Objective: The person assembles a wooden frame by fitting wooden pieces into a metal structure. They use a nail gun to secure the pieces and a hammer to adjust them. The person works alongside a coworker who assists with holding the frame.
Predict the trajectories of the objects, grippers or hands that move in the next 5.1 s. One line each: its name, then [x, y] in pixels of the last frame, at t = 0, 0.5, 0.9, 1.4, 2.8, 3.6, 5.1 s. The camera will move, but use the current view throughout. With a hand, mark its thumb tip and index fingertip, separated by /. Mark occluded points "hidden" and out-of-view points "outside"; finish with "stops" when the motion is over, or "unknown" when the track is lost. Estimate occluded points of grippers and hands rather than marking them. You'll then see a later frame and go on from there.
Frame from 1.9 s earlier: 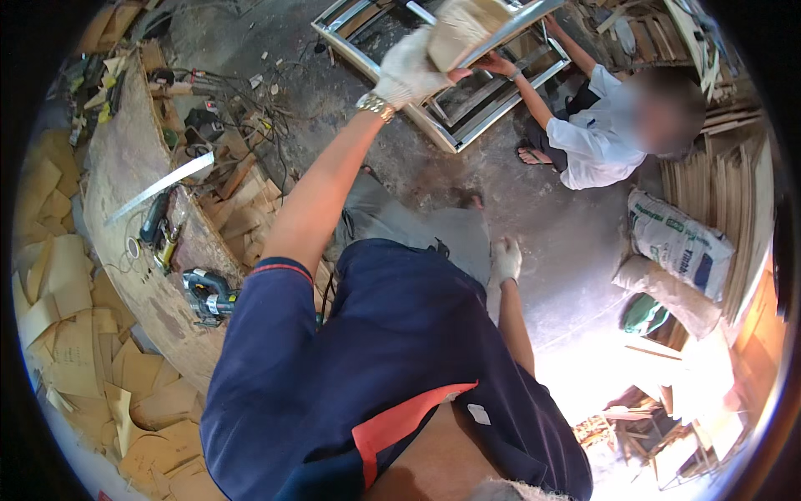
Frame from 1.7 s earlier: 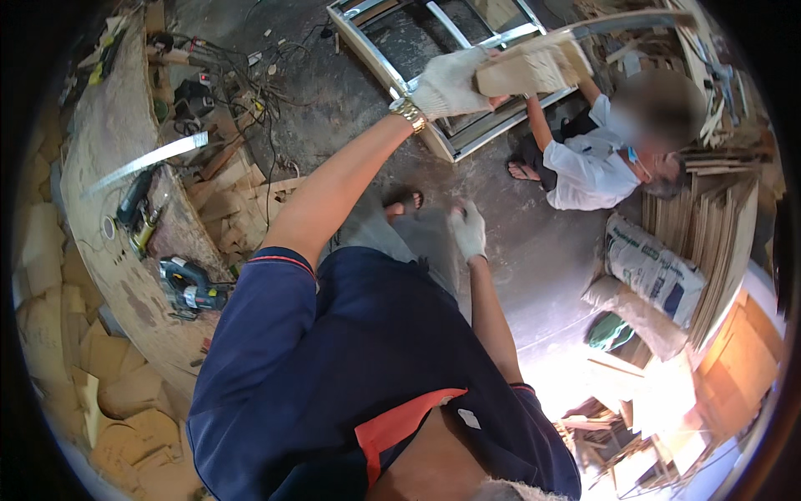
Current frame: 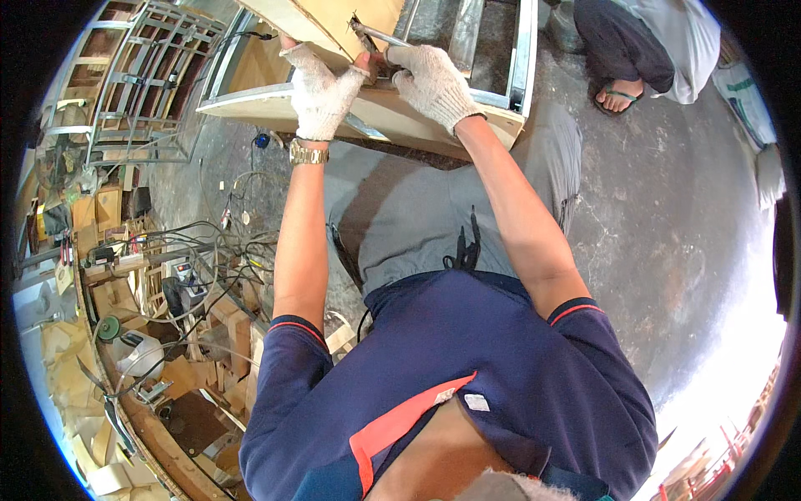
notched plywood panel: [350, 18] [351, 2] outside outside outside outside outside
left hand: [373, 60]/[290, 24] [375, 55]/[293, 20] [373, 62]/[303, 33] [366, 55]/[298, 43] [362, 63]/[281, 44] [369, 64]/[288, 51] [368, 55]/[322, 43]
right hand: [398, 74]/[386, 61] [376, 74]/[386, 61] [371, 75]/[387, 61] [365, 85]/[383, 67] [368, 84]/[378, 66] [368, 85]/[384, 67] [375, 85]/[385, 62]

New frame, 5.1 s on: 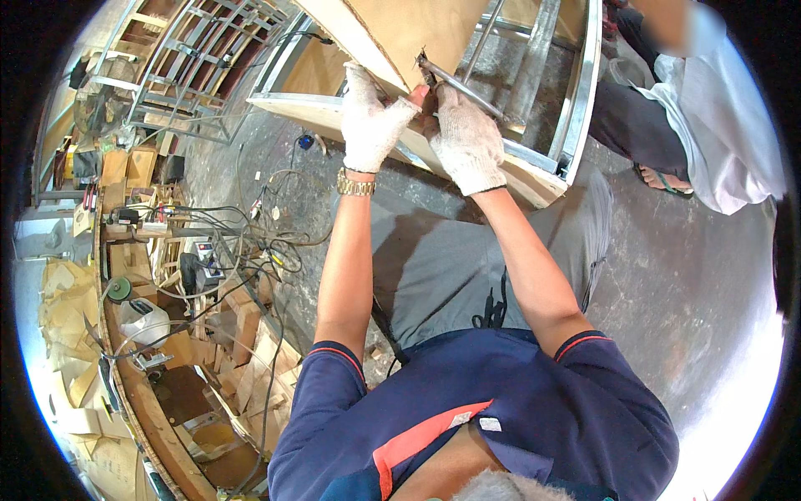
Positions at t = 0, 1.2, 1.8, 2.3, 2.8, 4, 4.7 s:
notched plywood panel: [413, 28] outside [411, 20] [407, 12] [406, 5] outside outside
left hand: [428, 92]/[383, 69] outside outside outside outside [372, 2]/[313, 6] [336, 17]/[283, 22]
right hand: [429, 121]/[442, 99] [426, 124]/[442, 103] [419, 121]/[438, 107] [417, 122]/[438, 103] [425, 128]/[436, 112] [418, 120]/[436, 98] [409, 147]/[417, 122]

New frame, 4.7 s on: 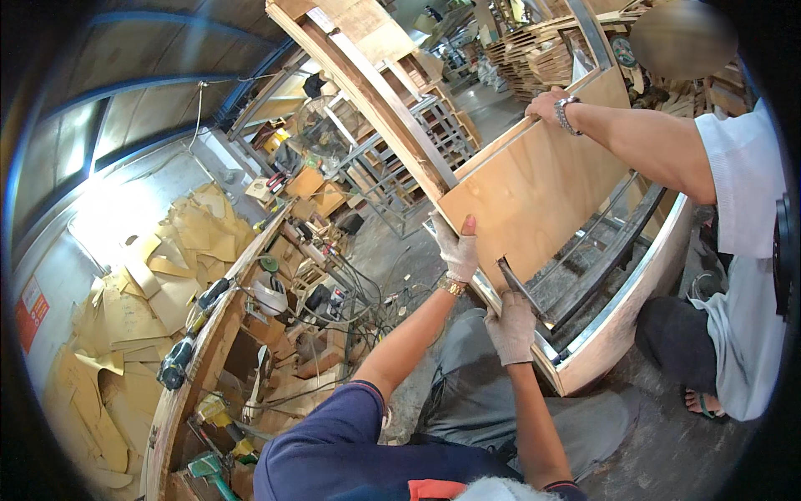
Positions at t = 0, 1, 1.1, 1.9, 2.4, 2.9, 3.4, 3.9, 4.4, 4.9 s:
notched plywood panel: [536, 185] [530, 211] [531, 212] [536, 213] [537, 211] [538, 197] [537, 192] [542, 187] [535, 190] [548, 158]
left hand: [472, 216]/[448, 202] [452, 217]/[409, 203] [453, 217]/[409, 202] [465, 215]/[430, 196] [473, 215]/[445, 198] [488, 212]/[465, 200] [498, 216]/[474, 205] [501, 218]/[477, 205] [498, 217]/[473, 201] [509, 213]/[493, 206]
right hand: [491, 312]/[504, 298] [485, 313]/[498, 292] [487, 311]/[498, 291] [512, 301]/[513, 291] [505, 306]/[512, 289] [505, 302]/[521, 290] [507, 299]/[520, 295] [512, 305]/[526, 298] [510, 305]/[524, 299] [540, 297]/[549, 280]

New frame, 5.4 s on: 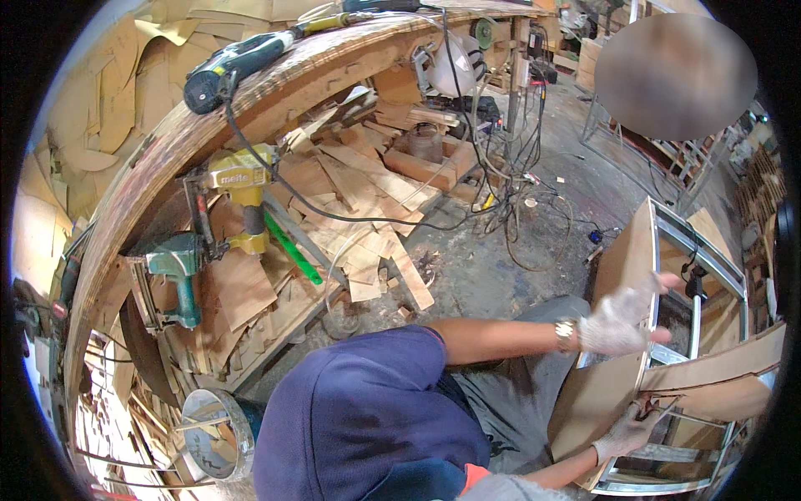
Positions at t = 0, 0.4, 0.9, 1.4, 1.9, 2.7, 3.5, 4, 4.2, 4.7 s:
yellow pneumatic nail gun: [320, 23] [320, 23] [331, 9] [337, 4] outside [575, 423] [549, 492] outside outside outside
notched plywood panel: [716, 398] [717, 397] [718, 400] [717, 399] [726, 394] [726, 400] [705, 398] [729, 398] stops
left hand: [658, 342]/[669, 276] outside [327, 13]/[326, 7] [311, 15]/[311, 9] outside [549, 432]/[585, 448] [722, 387]/[748, 310] [722, 373]/[746, 302] [722, 379]/[745, 308] [723, 377]/[738, 318]
right hand: [646, 394]/[656, 400] [643, 396]/[650, 402] [641, 399]/[643, 406] [641, 398]/[641, 407] [632, 395]/[639, 399] [576, 445]/[585, 437] outside/[585, 499] outside outside outside

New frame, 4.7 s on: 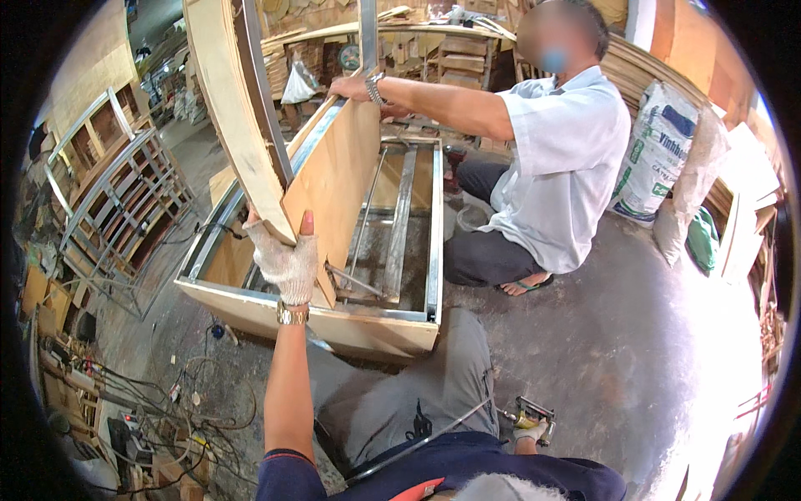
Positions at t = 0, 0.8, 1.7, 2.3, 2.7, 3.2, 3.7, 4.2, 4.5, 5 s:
notched plywood panel: [338, 175] [337, 173] [334, 172] [332, 214] [328, 207] [335, 193] [334, 171] [323, 179] stops
left hand: [309, 210]/[253, 201] [310, 209]/[257, 198] [296, 219]/[246, 199] [311, 211]/[247, 194] [299, 210]/[245, 196] [287, 217]/[228, 208] [274, 236]/[211, 233] [258, 252]/[203, 252] [250, 262]/[198, 263] [265, 262]/[220, 264]
right hand: [548, 417]/[535, 418] [545, 416]/[532, 411] [537, 415]/[519, 424] [535, 413]/[517, 427] [532, 415]/[516, 429] [534, 424]/[519, 436] [304, 141]/[295, 140] [286, 125]/[277, 125] [291, 130]/[282, 127] [297, 122]/[283, 124]

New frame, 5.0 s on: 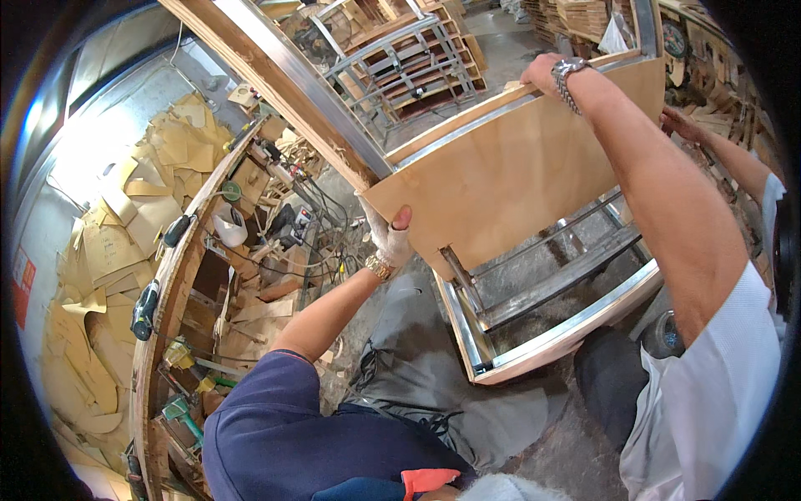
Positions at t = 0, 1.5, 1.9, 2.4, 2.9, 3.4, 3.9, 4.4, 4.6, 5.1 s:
notched plywood panel: [519, 169] [461, 202] [468, 185] [463, 178] [474, 172] [477, 185] [488, 183] [470, 185] [463, 184] [471, 183]
left hand: [408, 209]/[385, 184] [447, 206]/[401, 158] [447, 207]/[408, 164] [451, 211]/[413, 165] [452, 212]/[416, 166] [448, 205]/[407, 162] stops
right hand: [534, 86]/[524, 80] [653, 397]/[646, 399] [567, 466]/[552, 467] [733, 160]/[767, 161] [552, 296]/[551, 289] [554, 303]/[554, 295] [546, 299]/[546, 292] unknown

